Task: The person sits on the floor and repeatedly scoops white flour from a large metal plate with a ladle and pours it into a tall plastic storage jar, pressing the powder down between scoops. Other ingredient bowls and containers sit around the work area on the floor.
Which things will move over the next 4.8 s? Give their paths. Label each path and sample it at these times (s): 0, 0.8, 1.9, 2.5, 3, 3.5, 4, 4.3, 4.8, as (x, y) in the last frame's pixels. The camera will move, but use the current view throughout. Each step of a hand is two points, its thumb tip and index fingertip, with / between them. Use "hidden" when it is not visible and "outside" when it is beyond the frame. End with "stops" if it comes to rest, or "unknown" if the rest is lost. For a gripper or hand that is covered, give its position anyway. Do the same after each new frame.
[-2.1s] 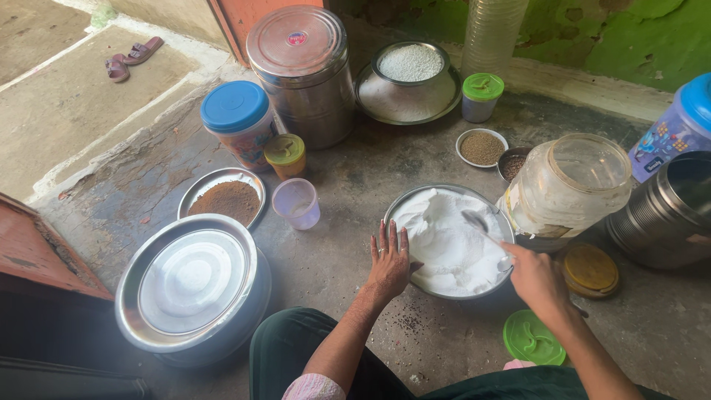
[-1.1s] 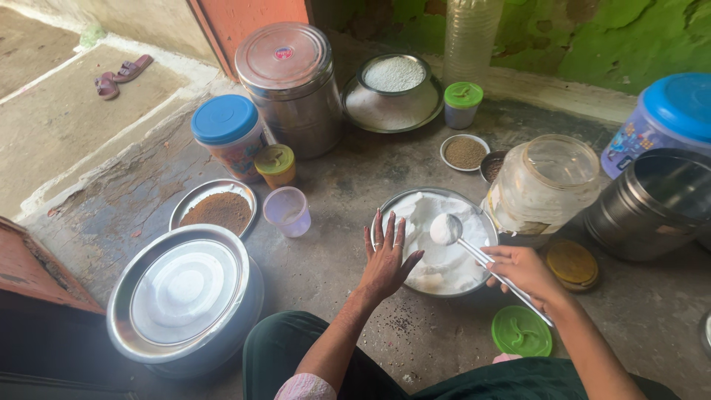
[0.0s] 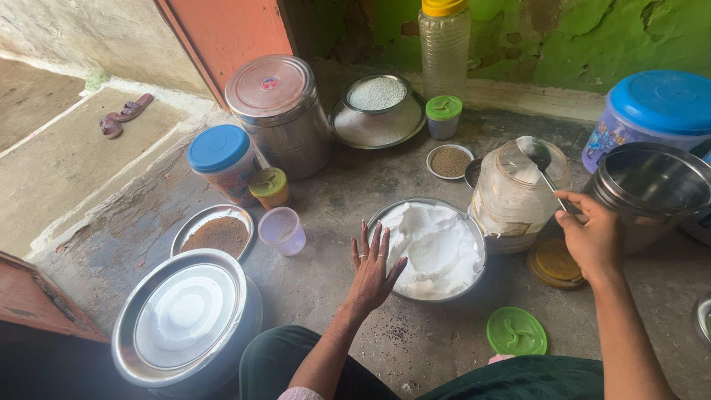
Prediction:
long-handled steel ladle: (548, 180) (474, 236) (455, 268) (531, 203) (544, 180) (444, 251) (472, 262) (451, 274) (457, 268)
right hand: (557, 214)/(558, 193) (486, 252)/(473, 233) (466, 272)/(455, 263) (542, 220)/(536, 198) (551, 215)/(553, 193) (460, 260)/(449, 247) (486, 271)/(478, 259) (469, 284)/(459, 274) (466, 272)/(458, 262)

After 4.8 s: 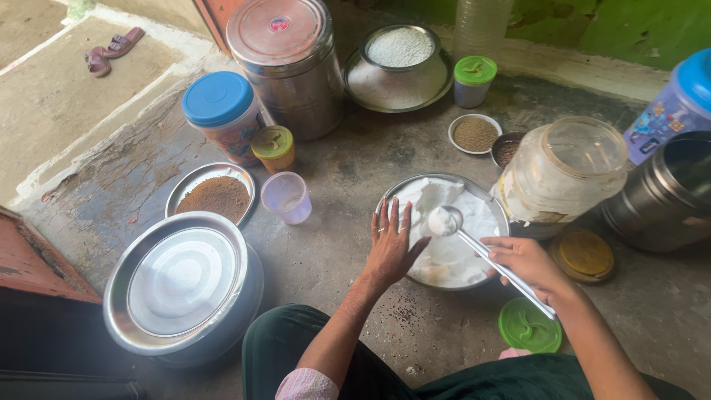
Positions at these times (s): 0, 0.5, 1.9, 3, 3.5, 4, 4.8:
long-handled steel ladle: (481, 250) (546, 198) (477, 224) (469, 249) (479, 248) (510, 221) (597, 170)
left hand: (428, 240)/(406, 204) (430, 244)/(411, 208) (430, 250)/(409, 214) (432, 254)/(411, 219) (433, 252)/(413, 216) (425, 241)/(401, 206) (425, 244)/(405, 210)
right hand: (492, 256)/(482, 244) (561, 219)/(553, 192) (489, 241)/(482, 219) (488, 261)/(477, 248) (490, 259)/(478, 244) (526, 236)/(515, 215) (591, 206)/(601, 176)

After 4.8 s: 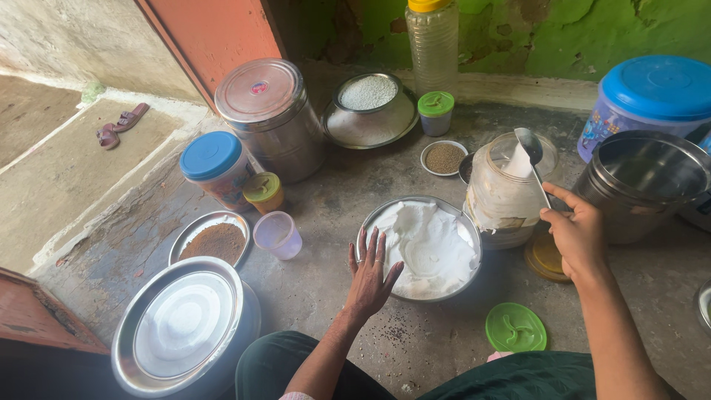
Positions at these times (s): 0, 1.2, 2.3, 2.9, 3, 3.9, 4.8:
long-handled steel ladle: (539, 180) (465, 297) (473, 256) (451, 275) (452, 272) (544, 189) (466, 217)
left hand: (401, 265)/(381, 235) (394, 273)/(374, 248) (406, 280)/(382, 248) (411, 277)/(385, 245) (411, 276)/(385, 244) (411, 270)/(392, 236) (405, 275)/(382, 244)
right hand: (540, 212)/(544, 185) (473, 301)/(459, 293) (486, 264)/(477, 254) (468, 282)/(457, 273) (471, 279)/(461, 269) (548, 202)/(547, 180) (490, 238)/(476, 219)

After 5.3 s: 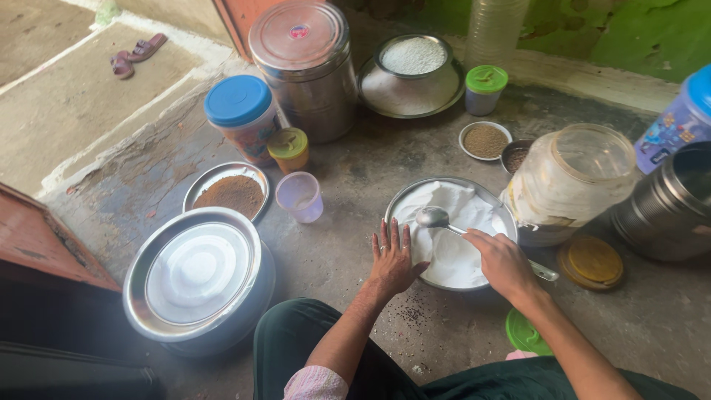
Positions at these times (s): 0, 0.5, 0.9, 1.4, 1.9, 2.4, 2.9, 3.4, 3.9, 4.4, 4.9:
long-handled steel ladle: (464, 233) (470, 250) (477, 259) (511, 237) (600, 194) (610, 173) (498, 205) (456, 216) (462, 242) (481, 268) (527, 224)
left hand: (427, 265)/(403, 226) (430, 262)/(403, 226) (431, 261)/(407, 226) (430, 247)/(406, 211) (432, 248)/(411, 212) (433, 250)/(414, 212) (427, 251)/(406, 217) (427, 254)/(402, 220) (425, 252)/(401, 219) (426, 250)/(401, 215) (429, 248)/(406, 211)
right hand: (485, 249)/(467, 234) (494, 265)/(475, 251) (498, 271)/(487, 259) (527, 248)/(514, 232) (602, 216)/(604, 185) (607, 210)/(618, 184) (515, 233)/(509, 215) (477, 234)/(464, 219) (481, 252)/(469, 240) (490, 273)/(479, 262) (542, 237)/(531, 219)

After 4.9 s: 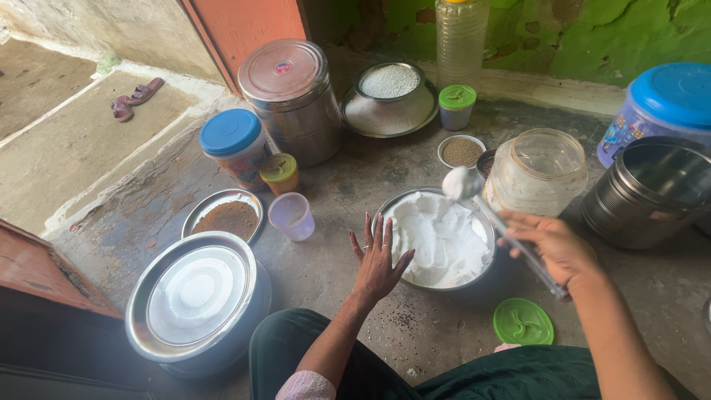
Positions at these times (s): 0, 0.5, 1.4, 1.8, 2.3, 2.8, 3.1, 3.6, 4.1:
long-handled steel ladle: (497, 222) (569, 182) (475, 244) (460, 253) (463, 268) (474, 251) (507, 221) (571, 191) (566, 181)
left hand: (412, 253)/(387, 221) (414, 253)/(390, 221) (416, 262)/(392, 230) (417, 261)/(393, 229) (419, 259)/(399, 227) (418, 256)/(393, 222) (419, 256)/(396, 223) (419, 255)/(401, 224) (421, 258)/(404, 224)
right hand: (511, 232)/(500, 217) (569, 203)/(572, 181) (489, 255)/(479, 239) (477, 263)/(468, 251) (467, 270)/(460, 263) (481, 255)/(472, 245) (521, 232)/(510, 216) (573, 209)/(573, 185) (570, 208)/(573, 185)

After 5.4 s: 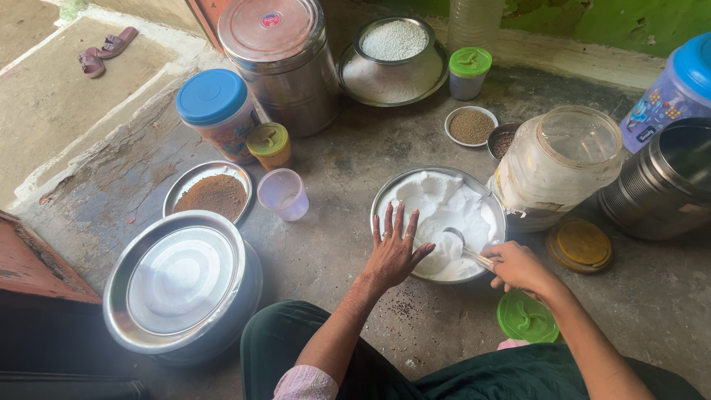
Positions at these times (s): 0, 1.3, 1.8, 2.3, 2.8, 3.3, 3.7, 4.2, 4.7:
long-handled steel ladle: (475, 256) (608, 172) (576, 167) (477, 226) (478, 207) (468, 229) (478, 253) (503, 225) (590, 180)
left hand: (431, 248)/(415, 212) (423, 241)/(407, 208) (423, 242)/(407, 209) (422, 251)/(399, 221) (428, 246)/(402, 216) (428, 243)/(404, 214) (431, 245)/(411, 214) (418, 236)/(398, 205) (419, 240)/(401, 206)
right hand: (495, 266)/(483, 255) (607, 204)/(612, 177) (582, 207)/(586, 180) (496, 242)/(486, 225) (491, 222)/(483, 208) (480, 243)/(473, 230) (480, 255)/(471, 244) (516, 239)/(502, 218) (591, 199)/(596, 166)

